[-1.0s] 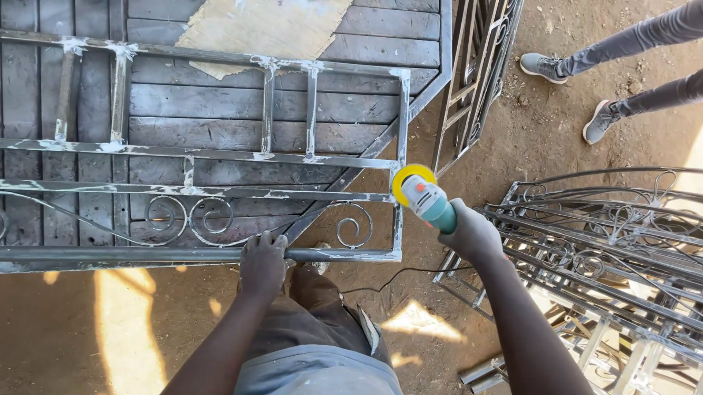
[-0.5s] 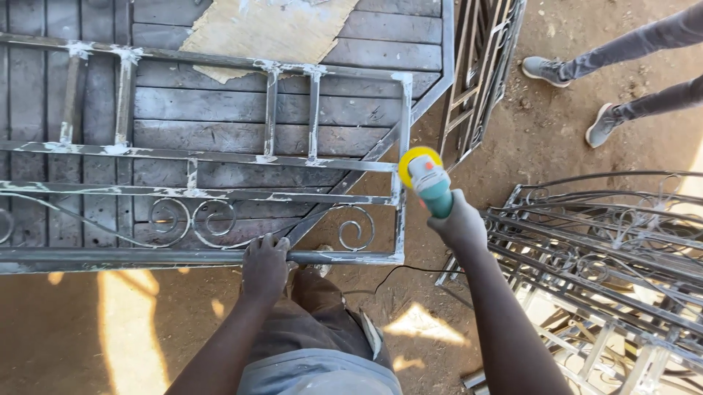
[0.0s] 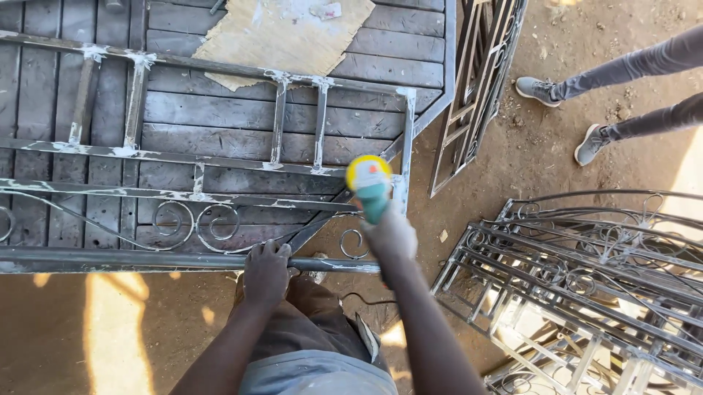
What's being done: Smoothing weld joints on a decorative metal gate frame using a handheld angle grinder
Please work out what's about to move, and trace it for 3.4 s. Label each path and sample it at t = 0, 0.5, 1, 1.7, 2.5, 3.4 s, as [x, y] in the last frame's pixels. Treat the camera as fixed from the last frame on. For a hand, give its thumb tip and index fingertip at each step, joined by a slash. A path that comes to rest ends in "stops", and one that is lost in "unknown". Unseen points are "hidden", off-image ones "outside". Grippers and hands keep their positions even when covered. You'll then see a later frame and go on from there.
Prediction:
teal angle grinder with yellow disc: [371, 191] [359, 204] [268, 173] [324, 180] [330, 172] [329, 169]
left hand: [293, 272]/[287, 259] [303, 255]/[303, 258] [276, 207]/[278, 228] [336, 215]/[324, 228] [359, 195]/[355, 217] [355, 186]/[359, 206]
right hand: [360, 226]/[382, 215] [332, 233]/[361, 228] [252, 212]/[281, 204] [315, 207]/[318, 210] [351, 196]/[345, 200] [339, 182]/[337, 197]

